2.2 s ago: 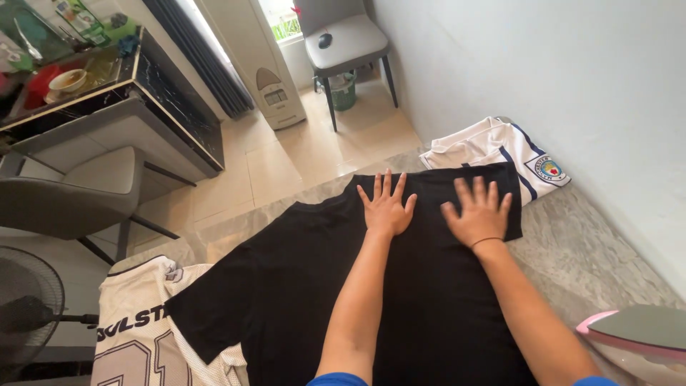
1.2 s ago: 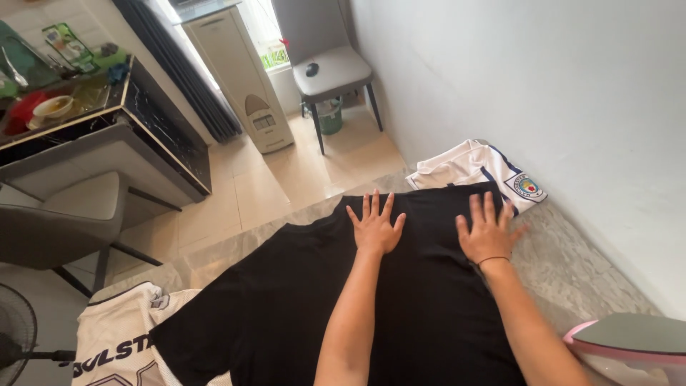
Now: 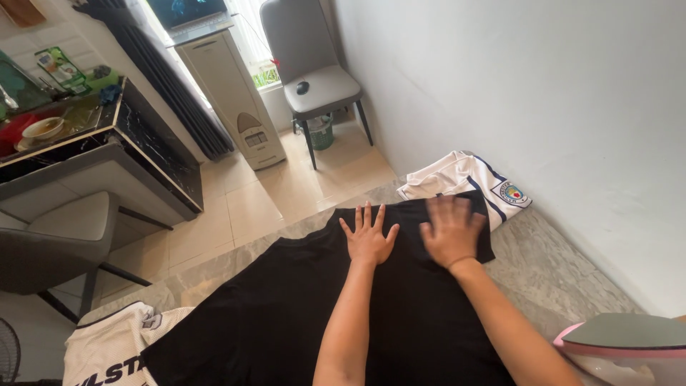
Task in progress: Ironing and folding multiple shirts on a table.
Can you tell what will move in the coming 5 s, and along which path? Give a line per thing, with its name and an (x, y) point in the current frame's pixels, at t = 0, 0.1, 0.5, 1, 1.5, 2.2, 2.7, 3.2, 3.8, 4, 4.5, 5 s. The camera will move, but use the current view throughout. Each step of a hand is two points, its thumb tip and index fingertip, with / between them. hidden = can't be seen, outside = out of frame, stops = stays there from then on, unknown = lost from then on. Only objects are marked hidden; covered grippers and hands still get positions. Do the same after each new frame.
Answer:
left hand: (398, 226)/(381, 204) (397, 225)/(382, 202) (395, 226)/(380, 203) (395, 226)/(380, 203) (387, 220)/(372, 201) (349, 247)/(336, 228) (305, 264)/(293, 248) (225, 336)/(197, 325) (196, 351)/(171, 343) (199, 357)/(179, 343) (188, 360)/(157, 352) (189, 363)/(159, 356)
right hand: (422, 225)/(432, 197) (408, 234)/(409, 206) (420, 227)/(429, 201) (429, 227)/(436, 200) (398, 235)/(396, 209) (363, 232)/(370, 208) (314, 264)/(308, 239) (247, 312)/(241, 278) (206, 352)/(194, 323) (210, 369)/(194, 344) (203, 368)/(186, 342) (208, 348)/(198, 321)

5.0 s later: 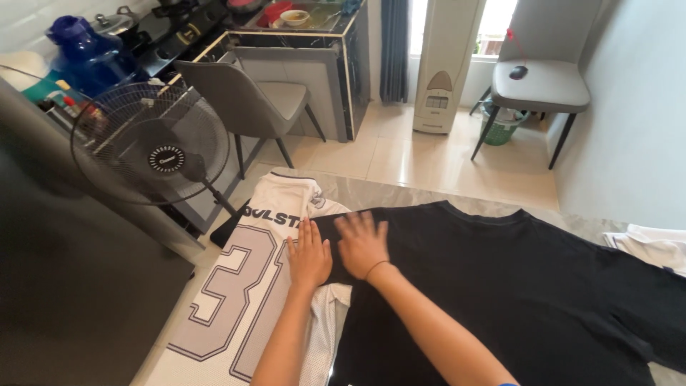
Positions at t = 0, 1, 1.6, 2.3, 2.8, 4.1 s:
left hand: (327, 241)/(311, 220) (326, 242)/(309, 220) (337, 240)/(322, 219) (406, 229)/(401, 208) (385, 270)/(390, 249) outside/(393, 375)
right hand: (345, 240)/(349, 216) (368, 236)/(371, 213) (376, 238)/(385, 214) (420, 232)/(426, 208) (396, 262)/(402, 233) outside

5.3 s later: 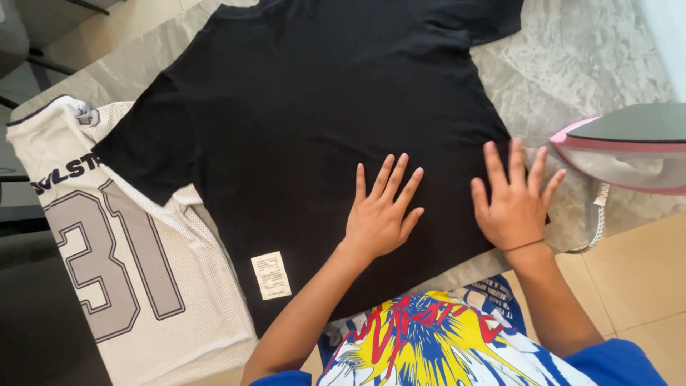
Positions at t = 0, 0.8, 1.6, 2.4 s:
black t-shirt: (338, 134) (339, 141) (340, 153) (337, 153)
left hand: (420, 211)/(418, 171) (421, 215)/(415, 173) (430, 194)/(420, 150) (430, 196)/(420, 154)
right hand: (470, 186)/(483, 148) (456, 179)/(461, 142) (446, 185)/(454, 147) (457, 183)/(460, 145)

